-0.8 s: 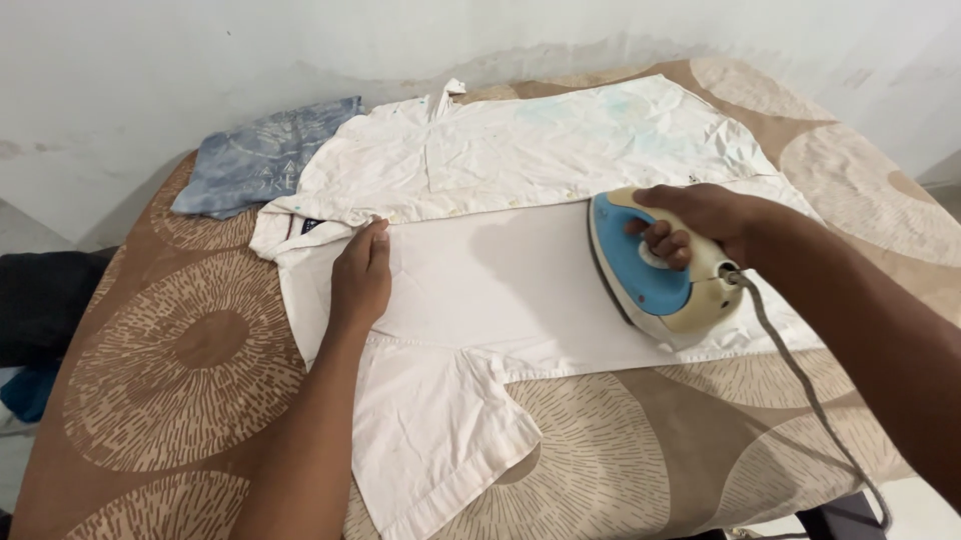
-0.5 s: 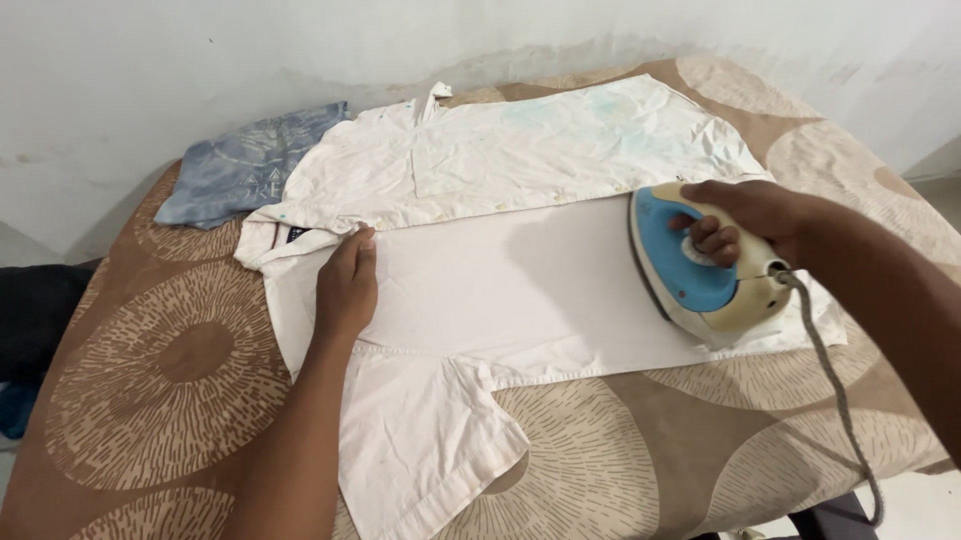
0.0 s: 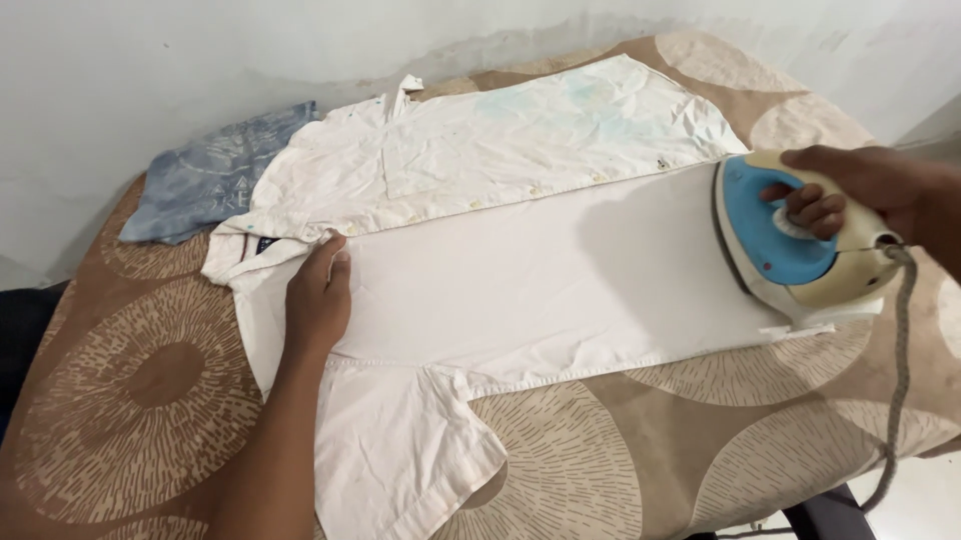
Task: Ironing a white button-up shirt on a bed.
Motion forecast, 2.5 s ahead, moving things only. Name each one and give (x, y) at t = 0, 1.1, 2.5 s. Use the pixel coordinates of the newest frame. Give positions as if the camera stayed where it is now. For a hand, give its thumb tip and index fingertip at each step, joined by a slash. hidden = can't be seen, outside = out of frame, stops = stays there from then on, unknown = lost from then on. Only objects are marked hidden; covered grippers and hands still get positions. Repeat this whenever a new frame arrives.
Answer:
blue and cream clothes iron: (800, 237) (548, 267) (742, 238)
right hand: (783, 168)/(771, 201) (521, 183)/(521, 227) (720, 168)/(710, 208)

